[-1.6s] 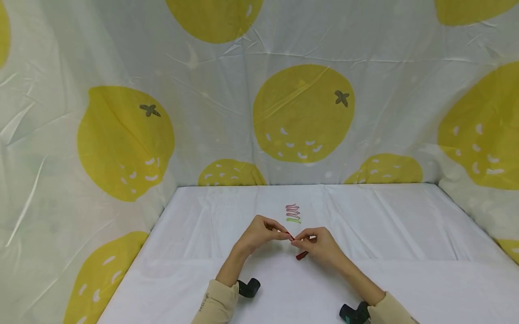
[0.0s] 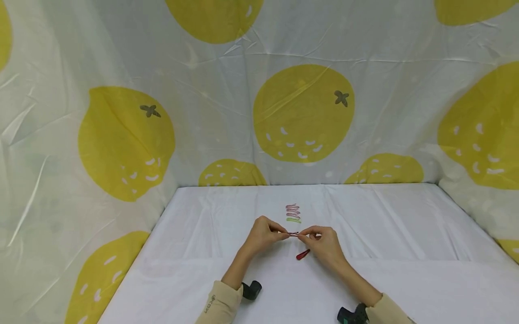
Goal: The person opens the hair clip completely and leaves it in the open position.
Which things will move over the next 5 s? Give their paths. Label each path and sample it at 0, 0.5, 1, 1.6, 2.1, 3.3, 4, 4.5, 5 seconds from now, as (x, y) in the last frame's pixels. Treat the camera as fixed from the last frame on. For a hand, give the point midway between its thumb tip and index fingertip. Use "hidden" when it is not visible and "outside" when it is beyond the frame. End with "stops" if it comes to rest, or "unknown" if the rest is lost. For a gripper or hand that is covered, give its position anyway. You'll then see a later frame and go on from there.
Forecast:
red snap hair clip: (302, 255) (302, 255) (302, 255) (301, 256) (298, 252) (296, 236) (296, 233) stops
left hand: (283, 237) (283, 227) (282, 226) (282, 250) (290, 253) (288, 239) (287, 237) (286, 236) (282, 234)
right hand: (294, 237) (294, 229) (295, 228) (302, 258) (299, 254) (297, 240) stops

